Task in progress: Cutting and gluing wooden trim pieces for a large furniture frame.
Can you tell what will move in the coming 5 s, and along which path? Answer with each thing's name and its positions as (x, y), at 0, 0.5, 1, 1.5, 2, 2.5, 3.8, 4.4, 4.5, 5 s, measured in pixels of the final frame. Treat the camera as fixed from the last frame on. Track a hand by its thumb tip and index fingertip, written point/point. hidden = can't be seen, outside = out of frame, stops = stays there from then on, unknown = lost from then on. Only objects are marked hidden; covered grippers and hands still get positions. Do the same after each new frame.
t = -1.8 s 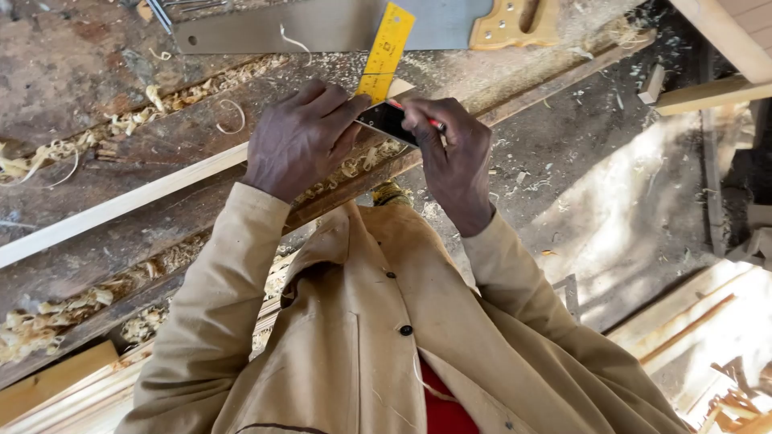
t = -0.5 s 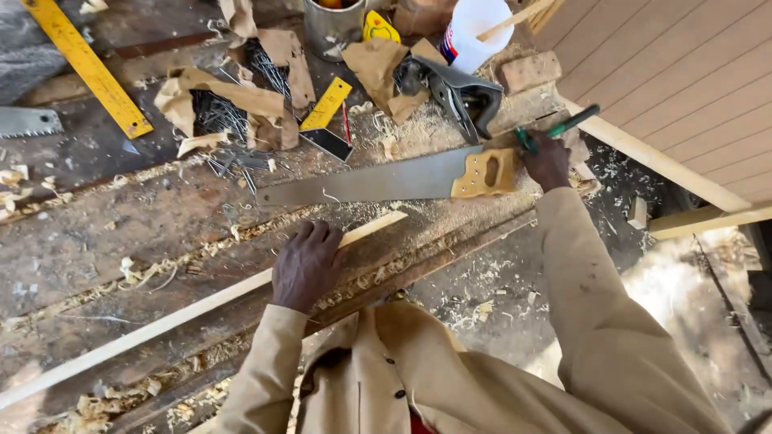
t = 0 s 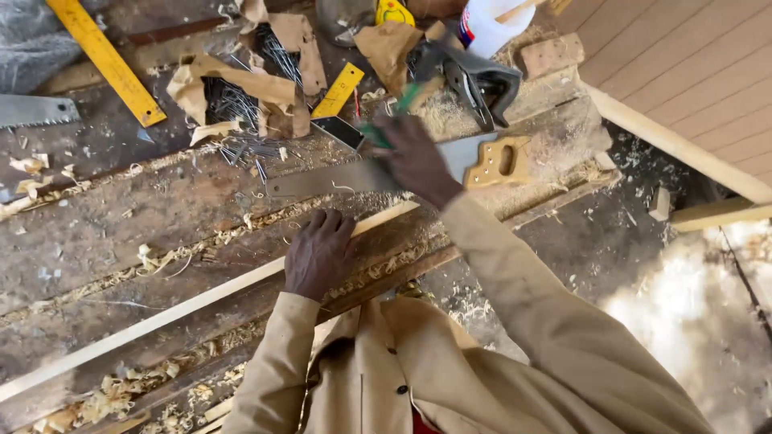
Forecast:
long pale wooden trim strip: (205, 299) (261, 284) (360, 256) (559, 158) (587, 144) (582, 151) hidden hidden (578, 152) (302, 254)
hand saw with wooden handle: (449, 162) (428, 171) (525, 211) (661, 235) (631, 223) (622, 239) (622, 229) (659, 192) (650, 196) (639, 227)
green and black claw hammer: (404, 101) (351, 105) stops
left hand: (358, 239)/(349, 224) (366, 241)/(358, 227) (428, 233)/(426, 217) (536, 172)/(539, 155) (542, 161)/(585, 133) (561, 156)/(593, 136) (554, 153)/(593, 135) (540, 168)/(576, 133) (538, 158)/(580, 133) (537, 154)/(549, 137)
right hand: (376, 145)/(372, 126) (507, 205)/(510, 164) (609, 268)/(615, 263) (616, 295)/(630, 292) (615, 296)/(619, 287) (626, 329)/(615, 308) (624, 306)/(614, 289) (640, 255)/(640, 237) (629, 257)/(632, 239) (630, 305)/(628, 286)

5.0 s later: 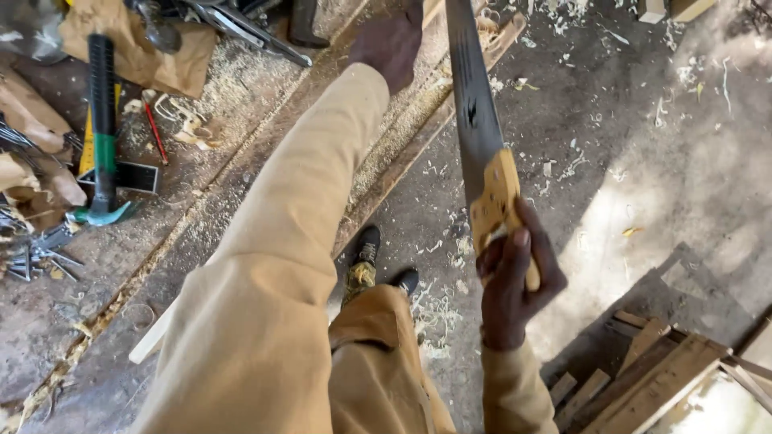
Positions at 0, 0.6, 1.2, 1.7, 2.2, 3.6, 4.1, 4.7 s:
long pale wooden trim strip: (157, 332) (176, 308) (182, 304) (142, 340) (425, 11) (426, 11) (426, 17) (427, 10)
hand saw with wooden handle: (479, 127) (476, 81) (467, 86) (475, 165) (477, 161) outside (479, 19) outside
left hand: (391, 56)/(395, 24) (393, 44)/(403, 1) (395, 63)/(404, 11) (391, 59)/(404, 11) (392, 52)/outside (394, 46)/(404, 8) (395, 41)/(399, 19) (397, 49)/(402, 10)
right hand: (521, 236)/(514, 208) (521, 183)/(510, 162) (514, 186)/(507, 161) (520, 261)/(514, 234) (516, 281)/(514, 252) (500, 76)/(493, 53) (500, 105)/(493, 86) (492, 40)/(490, 17)

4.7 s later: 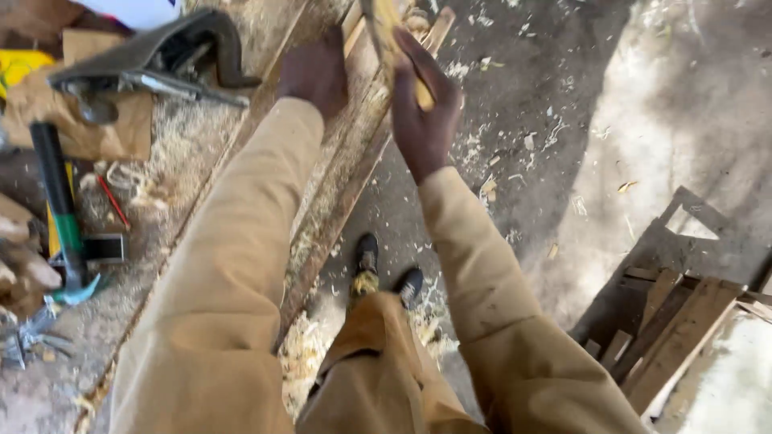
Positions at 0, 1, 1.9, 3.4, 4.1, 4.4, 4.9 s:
hand saw with wooden handle: (379, 18) (411, 124) (404, 103) (381, 51) (367, 10) (425, 199) (421, 181)
right hand: (405, 62)/(400, 37) (464, 220)/(459, 196) (444, 200)/(438, 179) (412, 133)/(410, 108) (408, 89)/(406, 64) (468, 291)/(462, 277) (469, 289)/(466, 267)

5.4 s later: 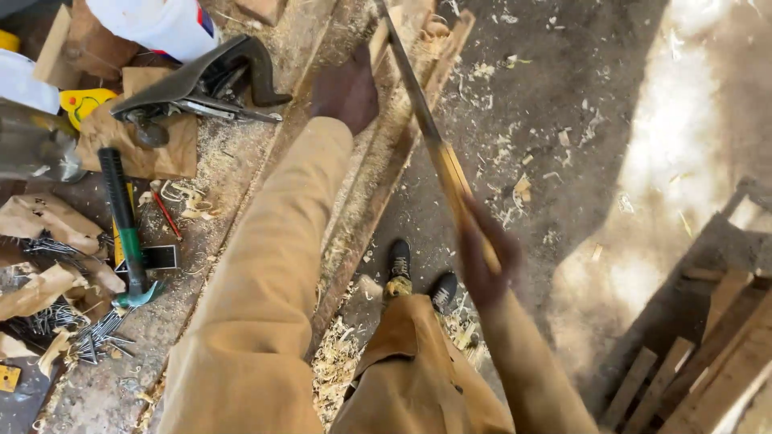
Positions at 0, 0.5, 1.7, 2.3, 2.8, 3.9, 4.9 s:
long pale wooden trim strip: (378, 43) (384, 47) (382, 48) (381, 49) (384, 54) outside (364, 209)
hand saw with wooden handle: (431, 130) (439, 59) (460, 53) (420, 41) (418, 116) outside (13, 291)
left hand: (362, 83)/(359, 59) (371, 84)/(366, 48) (373, 80)/(363, 52) (367, 76)/(360, 44) (374, 78)/(362, 47) (266, 429)/(283, 413) (353, 199)/(401, 208)
right hand: (471, 228)/(470, 201) (454, 130)/(452, 112) (450, 129)/(450, 103) (440, 108)/(437, 88) (462, 180)/(459, 159) (225, 363)/(187, 363) (364, 122)/(313, 120)

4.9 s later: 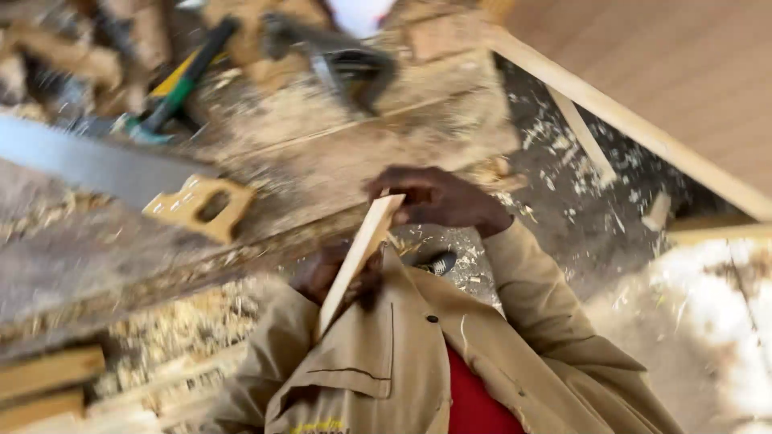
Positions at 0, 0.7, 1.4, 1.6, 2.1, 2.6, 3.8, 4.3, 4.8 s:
long pale wooden trim strip: (352, 265) (616, 147) outside outside outside outside outside outside outside
red pencil: hidden (727, 104) outside outside outside hidden hidden hidden hidden
left hand: (350, 252)/(373, 277) (564, 163)/(546, 194) outside outside outside outside outside outside outside
right hand: (393, 221)/(365, 192) outside outside outside outside outside outside outside outside

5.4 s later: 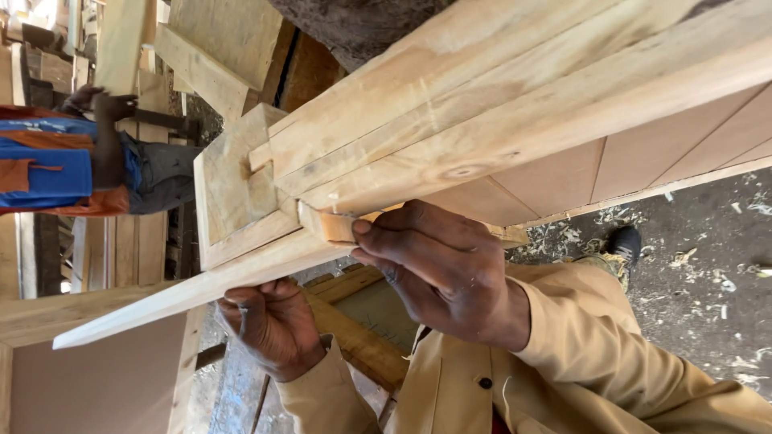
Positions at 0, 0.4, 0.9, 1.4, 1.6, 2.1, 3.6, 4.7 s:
long pale wooden trim strip: (217, 282) (179, 291) (176, 298) (197, 288) (203, 284) (194, 281) (201, 279) (191, 281)
left hand: (237, 290)/(229, 268) (234, 291)/(245, 272) (229, 291)/(245, 273) (222, 291)/(241, 279) (221, 289)/(227, 273) (227, 282)/(225, 270) (226, 280)/(224, 260) (225, 284)/(221, 264)
right hand: (357, 251)/(358, 232) (354, 246)/(358, 221) (370, 236)/(380, 227) (356, 229)/(361, 224) (337, 244)/(334, 222) (325, 238)/(318, 229) (323, 238)/(317, 231) (339, 237)/(331, 232)

